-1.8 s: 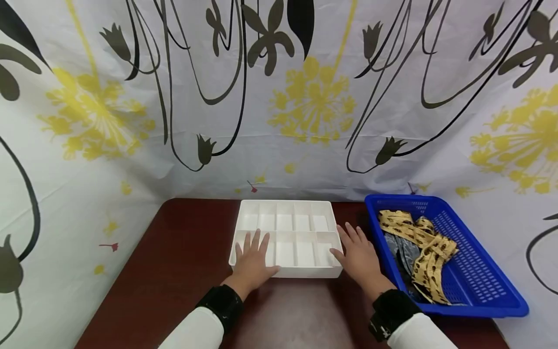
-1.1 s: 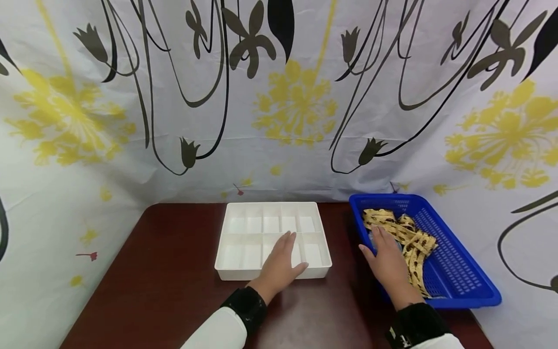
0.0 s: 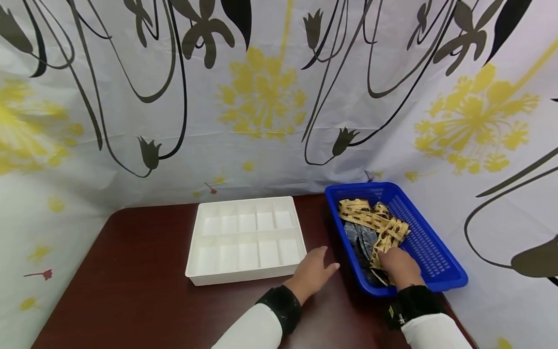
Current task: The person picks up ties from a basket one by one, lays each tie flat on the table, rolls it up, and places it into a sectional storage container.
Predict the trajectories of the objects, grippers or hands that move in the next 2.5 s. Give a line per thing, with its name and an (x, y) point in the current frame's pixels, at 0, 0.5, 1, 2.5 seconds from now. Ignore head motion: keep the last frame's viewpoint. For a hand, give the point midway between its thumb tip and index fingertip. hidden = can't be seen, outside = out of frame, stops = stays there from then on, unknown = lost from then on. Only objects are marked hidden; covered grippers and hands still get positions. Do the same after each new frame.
left hand: (336, 258) (350, 270) (359, 272) unknown

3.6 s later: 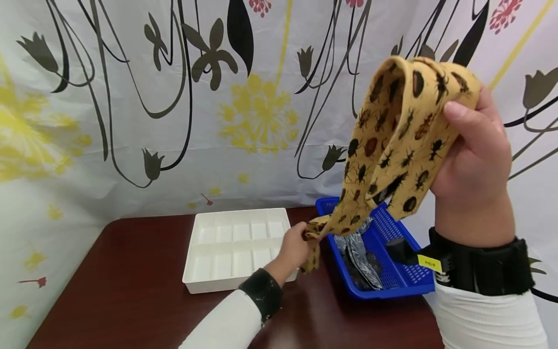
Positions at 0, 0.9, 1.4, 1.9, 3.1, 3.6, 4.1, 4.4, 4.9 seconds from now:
yellow insect-patterned necktie: (388, 145) (297, 273) (298, 314) (293, 326) (285, 321) (284, 321) (285, 322) (279, 322) (277, 322)
left hand: (316, 239) (211, 250) (192, 305) (201, 337) (187, 340) (185, 341) (184, 341) (181, 343) (176, 343)
right hand: (447, 93) (376, 256) (377, 310) (380, 320) (378, 311) (382, 320) (393, 324) (386, 331) (379, 318)

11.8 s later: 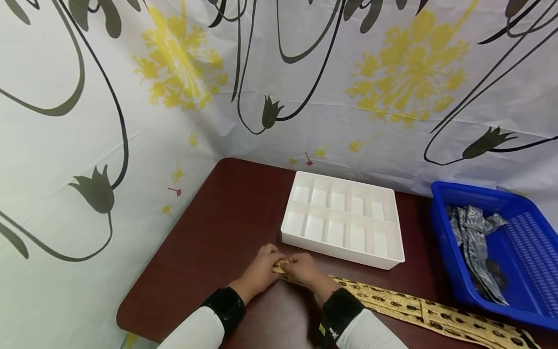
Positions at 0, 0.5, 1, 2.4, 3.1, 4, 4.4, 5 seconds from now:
yellow insect-patterned necktie: (391, 303) (391, 303) (392, 304) (408, 307) (408, 305) (405, 304) (402, 304) (398, 302)
left hand: (286, 269) (284, 272) (283, 271) (298, 272) (299, 271) (303, 273) (307, 278) (309, 275)
right hand: (288, 270) (293, 272) (289, 268) (301, 274) (302, 275) (307, 274) stops

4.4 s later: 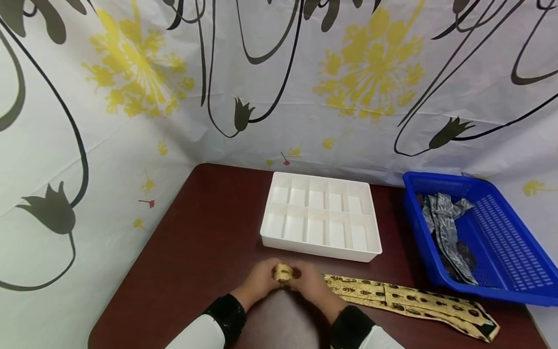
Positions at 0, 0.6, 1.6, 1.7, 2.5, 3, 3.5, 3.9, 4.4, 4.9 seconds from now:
left hand: (288, 280) (291, 277) (292, 279) (293, 279) (295, 273) (299, 278) (303, 278) (300, 277) (307, 279) (306, 279)
right hand: (288, 279) (290, 276) (297, 279) (298, 278) (301, 280) (305, 275) (307, 276) (306, 276) (309, 278) (311, 277)

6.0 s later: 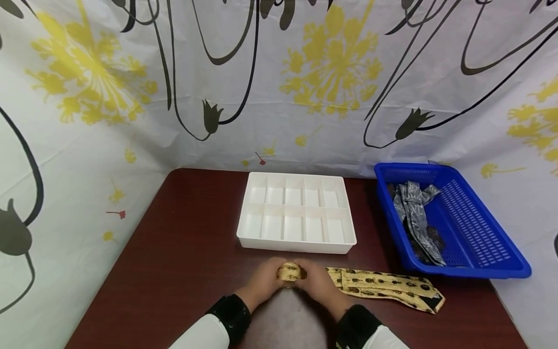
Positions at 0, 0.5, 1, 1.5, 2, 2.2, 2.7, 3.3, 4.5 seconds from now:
right hand: (296, 275) (294, 271) (295, 273) (298, 273) (300, 275) (301, 275) (301, 273) (305, 273) (308, 276)

